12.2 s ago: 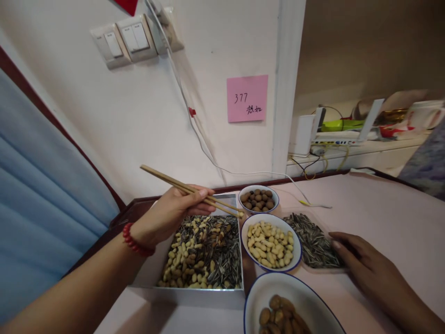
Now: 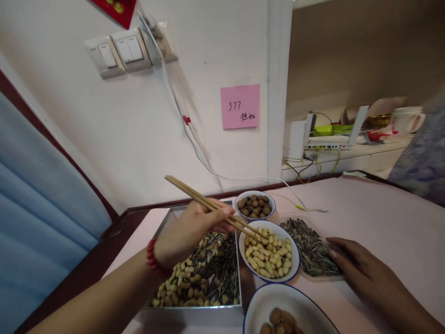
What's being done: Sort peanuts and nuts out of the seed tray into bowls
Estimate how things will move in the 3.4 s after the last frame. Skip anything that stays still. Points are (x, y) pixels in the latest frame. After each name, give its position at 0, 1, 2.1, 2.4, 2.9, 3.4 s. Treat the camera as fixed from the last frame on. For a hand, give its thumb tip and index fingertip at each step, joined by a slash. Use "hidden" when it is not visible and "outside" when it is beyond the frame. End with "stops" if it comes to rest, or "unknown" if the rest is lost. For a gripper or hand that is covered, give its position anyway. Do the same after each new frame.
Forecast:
pair of wooden chopsticks: (216, 209) (218, 218) (173, 219) (173, 220) (171, 220) (174, 225)
left hand: (235, 209)/(236, 213) (238, 216)/(236, 221) (192, 222)/(190, 225) (190, 221)/(189, 225) (188, 223)/(189, 225) (190, 229)/(193, 230)

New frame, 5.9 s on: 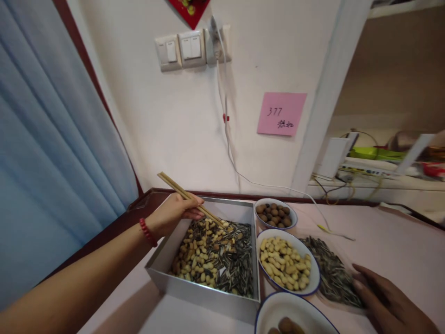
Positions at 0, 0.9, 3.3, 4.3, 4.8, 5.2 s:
pair of wooden chopsticks: (191, 199) (206, 206) (202, 214) (194, 204) (204, 211) (204, 209)
left hand: (207, 201)/(204, 204) (228, 213)/(229, 212) (216, 222)/(218, 223) (209, 206)/(206, 208) (220, 217)/(218, 218) (217, 217)/(217, 218)

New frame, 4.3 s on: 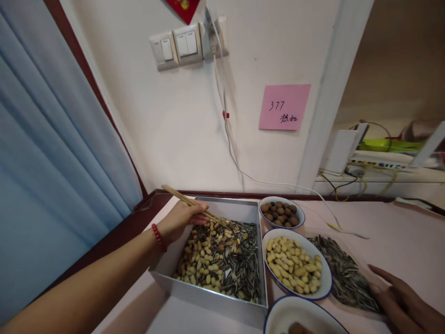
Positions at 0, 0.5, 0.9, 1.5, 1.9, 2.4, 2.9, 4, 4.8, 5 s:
pair of wooden chopsticks: (195, 205) (206, 212) (206, 210) (211, 219) (204, 206) (201, 195) (238, 208) (213, 212) (208, 199) (244, 212)
pale peanut in shell: hidden hidden hidden hidden hidden (250, 218) (295, 245) hidden hidden hidden
pale peanut in shell: hidden hidden hidden hidden hidden hidden hidden hidden (256, 227) (295, 253)
left hand: (211, 207)/(208, 208) (222, 218)/(220, 219) (220, 218)/(220, 219) (223, 225)/(225, 226) (219, 212)/(218, 214) (219, 197)/(221, 197) (265, 217)/(263, 218) (227, 220)/(229, 222) (226, 200)/(225, 201) (268, 216)/(266, 219)

